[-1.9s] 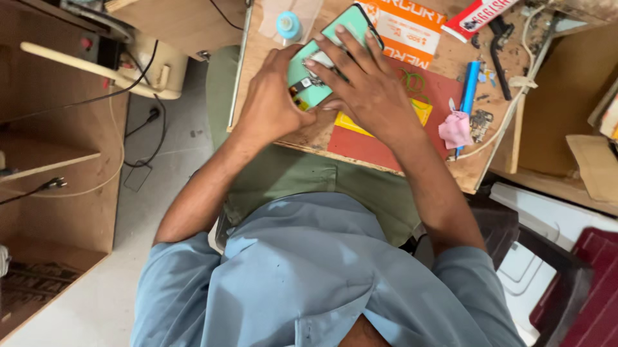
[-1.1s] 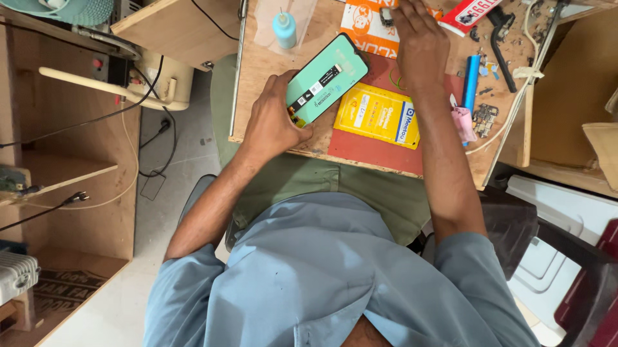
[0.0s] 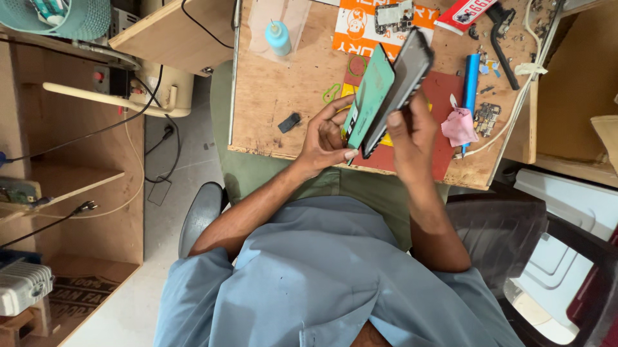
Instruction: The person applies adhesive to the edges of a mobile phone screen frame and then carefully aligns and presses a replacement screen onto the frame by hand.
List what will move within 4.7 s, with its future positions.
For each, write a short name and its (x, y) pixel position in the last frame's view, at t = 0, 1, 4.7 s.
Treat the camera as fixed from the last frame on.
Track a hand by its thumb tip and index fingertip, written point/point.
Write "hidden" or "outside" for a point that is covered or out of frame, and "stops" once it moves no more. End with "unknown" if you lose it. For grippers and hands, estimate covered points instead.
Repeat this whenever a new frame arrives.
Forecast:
replacement phone screen with green film and grey back: (369, 98) (390, 118) (404, 12)
black and silver phone frame: (398, 92) (506, 131) (430, 136)
left hand: (354, 152)/(355, 96) (352, 127)/(372, 102) (429, 120)/(432, 57)
right hand: (394, 113)/(392, 90) (522, 144)/(499, 118) (407, 162)/(442, 124)

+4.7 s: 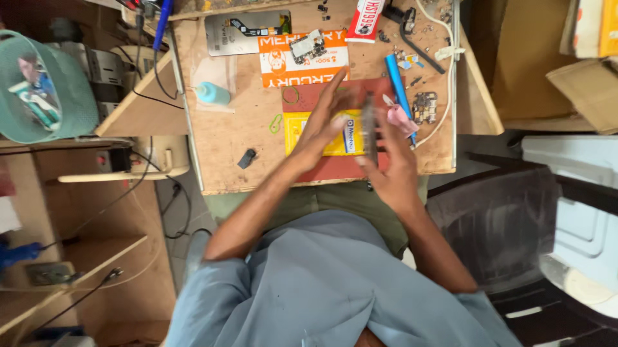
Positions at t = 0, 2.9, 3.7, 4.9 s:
black and silver phone frame: (370, 130) (298, 162) (307, 157) (322, 152)
left hand: (347, 118)/(343, 65) (242, 137)/(296, 125) (255, 134)/(306, 122) (323, 146)/(303, 85)

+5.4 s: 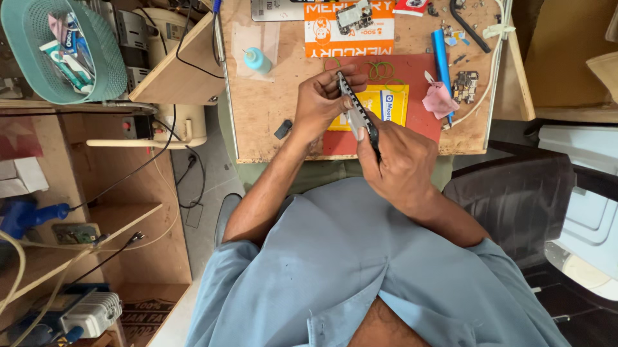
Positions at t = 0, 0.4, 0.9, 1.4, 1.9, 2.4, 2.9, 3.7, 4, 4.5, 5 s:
black and silver phone frame: (357, 114) (357, 118) (348, 114) (344, 126) (339, 126) (315, 142) (319, 142) (324, 138) (325, 142) (320, 142) (308, 134)
red and white glue tube: (411, 6) (411, 6) (411, 6) hidden hidden hidden hidden (337, 104) (334, 109) (328, 109) (314, 99)
small white glue cap: hidden hidden hidden hidden hidden hidden hidden (387, 110) (383, 117) (380, 118) (374, 99)
left hand: (356, 100)/(352, 66) (356, 101)/(354, 72) (312, 96)/(337, 49) (297, 95)/(340, 50) (296, 101)/(339, 57) (278, 130)/(313, 97) (292, 133)/(327, 103) (306, 129)/(335, 95) (307, 135)/(334, 100) (298, 136)/(325, 99) (284, 129)/(309, 94)
right hand: (361, 130)/(367, 113) (362, 138)/(367, 118) (334, 162)/(341, 133) (323, 186)/(322, 157) (331, 192)/(338, 162) (353, 150)/(349, 145) unknown

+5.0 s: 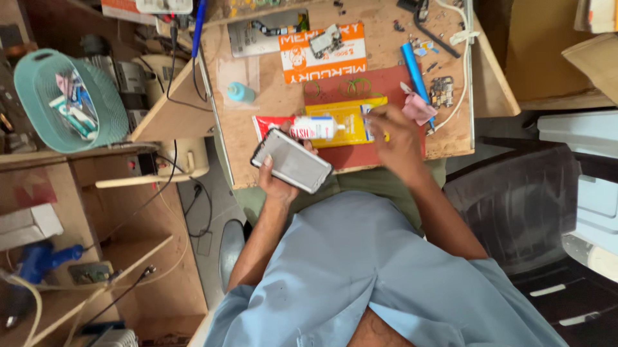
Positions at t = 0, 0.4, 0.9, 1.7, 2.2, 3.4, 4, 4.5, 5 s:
black and silver phone frame: (292, 161) (290, 164) (295, 162) (324, 119) (323, 116) (325, 120) (325, 126) stops
red and white glue tube: (295, 128) (295, 132) (305, 131) (406, 105) (383, 119) (335, 131) (382, 129) (357, 130) (355, 128)
small white glue cap: (349, 123) (344, 110) (338, 95) hidden hidden hidden hidden hidden hidden
left hand: (267, 159)/(290, 124) (261, 160)/(283, 124) (276, 158)/(302, 125) (281, 111)/(325, 82) (283, 102)/(323, 81) (286, 104)/(324, 89) unknown
right hand: (371, 127)/(362, 115) (342, 103)/(343, 94) (343, 122)/(340, 121) (376, 106)/(389, 80) (362, 121)/(369, 90) (317, 135)/(331, 101) (359, 128)/(357, 127) (343, 136)/(343, 112) (338, 132)/(339, 116)

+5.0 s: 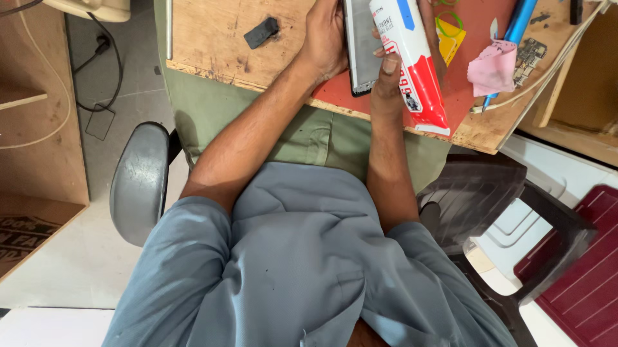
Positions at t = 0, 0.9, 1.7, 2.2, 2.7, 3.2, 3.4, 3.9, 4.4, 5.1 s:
red and white glue tube: (411, 60) (405, 58) (406, 56) (409, 54) (409, 54) (413, 53) (413, 54) (412, 57) (404, 57) (398, 58)
right hand: (390, 53)/(393, 28) (385, 44)/(411, 6) (382, 44)/(417, 4) (386, 47)/(420, 1) (387, 44)/(421, 1) (397, 40)/(423, 1) (399, 38)/(419, 1) (394, 42)/(425, 4) (385, 47)/(407, 15) (376, 51)/(412, 5)

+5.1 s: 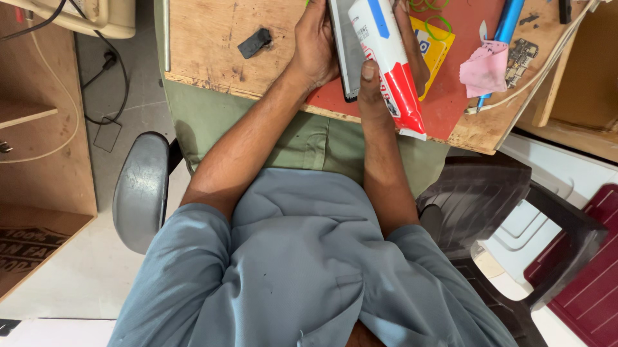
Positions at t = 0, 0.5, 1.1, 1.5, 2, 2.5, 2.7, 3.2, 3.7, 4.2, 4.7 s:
black and silver phone frame: (348, 42) (345, 42) (344, 41) (344, 41) (345, 43) (366, 32) (366, 32) (360, 38) (362, 49) stops
red and white glue tube: (386, 66) (380, 67) (379, 68) (378, 69) (376, 71) (370, 73) (370, 72) (379, 68) (413, 56) (420, 59) (412, 65)
left hand: outside outside outside outside/(362, 1) outside/(361, 3) outside/(357, 0) outside/(358, 1) outside/(356, 2) outside/(355, 26) outside/(349, 19) outside/(391, 20)
right hand: (364, 60)/(398, 14) (363, 59)/(391, 17) (357, 64)/(391, 17) (353, 65)/(389, 18) (350, 67)/(388, 18) (348, 71)/(381, 20) (346, 73)/(379, 19) (357, 64)/(380, 24) (392, 53)/(392, 17) (396, 62)/(401, 43) (386, 62)/(390, 30)

